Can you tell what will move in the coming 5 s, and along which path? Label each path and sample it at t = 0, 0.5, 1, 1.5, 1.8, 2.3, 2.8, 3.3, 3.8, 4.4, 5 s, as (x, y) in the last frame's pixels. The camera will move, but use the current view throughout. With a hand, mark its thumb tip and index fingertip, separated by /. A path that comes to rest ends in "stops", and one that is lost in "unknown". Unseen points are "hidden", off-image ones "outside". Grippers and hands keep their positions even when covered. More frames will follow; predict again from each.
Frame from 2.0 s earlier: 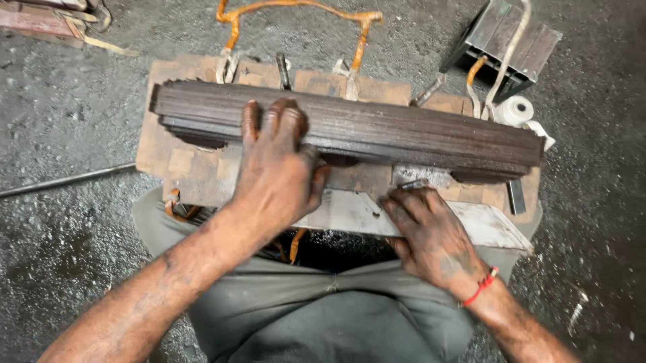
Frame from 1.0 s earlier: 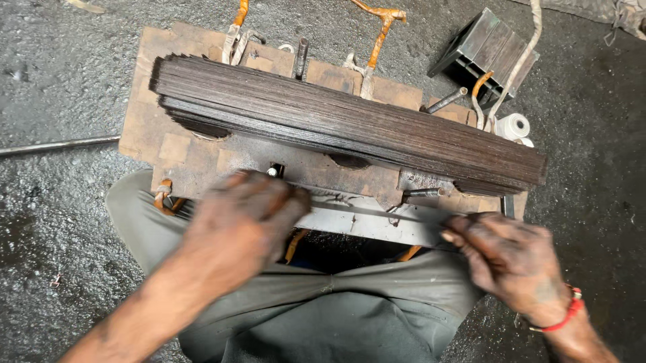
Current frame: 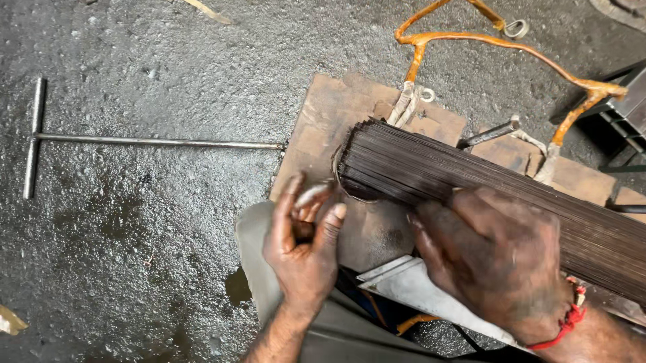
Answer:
thin steel lamination strip with pointed ends: (550, 277) (528, 274) (535, 273) (539, 265) (532, 248) (530, 248) (488, 249) (507, 257) (502, 252) (507, 254) (506, 257)
left hand: (337, 210)/(298, 176) (357, 208)/(307, 179) (356, 206)/(309, 177) (358, 201)/(310, 171) (358, 202)/(316, 172) (356, 206)/(319, 175) (325, 191)/(307, 165) (341, 188)/(308, 166) (345, 195)/(297, 167) (347, 191)/(291, 170) (389, 224)/(391, 214)
right hand: (416, 226)/(419, 210) (411, 274)/(412, 255) (407, 281)/(407, 261) (413, 265)/(416, 245) (424, 232)/(430, 214) (404, 218)/(397, 196) (540, 303)/(549, 263) (590, 295)/(634, 311) (569, 280)/(614, 293) (570, 289)/(601, 289) outside

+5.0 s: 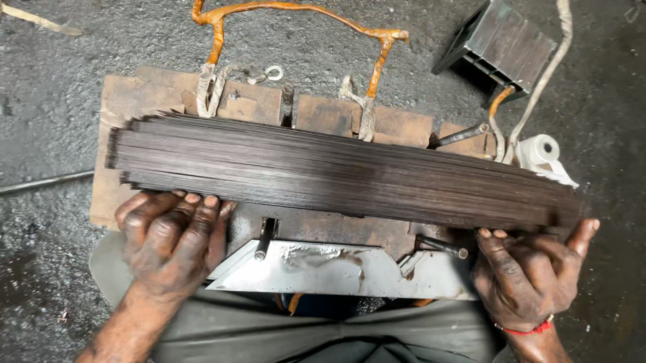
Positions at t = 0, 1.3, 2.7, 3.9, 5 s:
thin steel lamination strip with pointed ends: (378, 274) (383, 273) (348, 223) (356, 226) (402, 227)
left hand: (229, 211)/(217, 201) (327, 297)/(347, 238) (493, 272)/(512, 238) (500, 266)/(524, 233) (302, 242)/(313, 230)
right hand: (487, 242)/(480, 235) (418, 302)/(402, 262) (505, 251)/(529, 243) (543, 263)/(564, 262) (505, 246)/(504, 245)

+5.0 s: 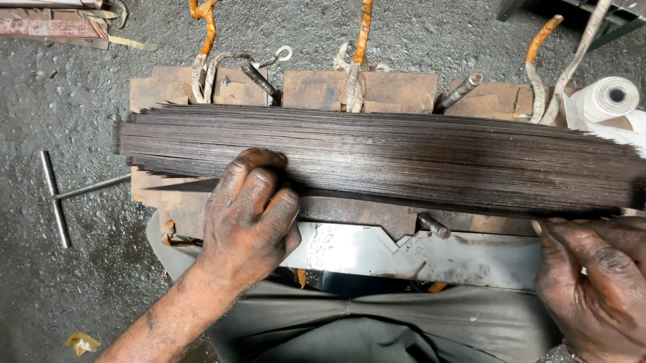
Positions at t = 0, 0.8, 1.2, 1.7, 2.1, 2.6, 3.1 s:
thin steel lamination strip with pointed ends: (394, 202) (394, 199) (391, 199) (389, 192) (364, 190) (355, 197) (354, 188)
left hand: (284, 216)/(284, 204) (301, 194)/(299, 190) (305, 188)/(305, 187) (242, 208)/(263, 191) (235, 189)/(239, 185) (239, 200)/(235, 191) (218, 191)/(213, 180)
right hand: (544, 226)/(545, 226) (542, 231)/(546, 224) (534, 221)/(548, 225) (542, 222)/(552, 222) (556, 226)/(561, 222) (535, 227)/(535, 217) (477, 211)/(513, 221)

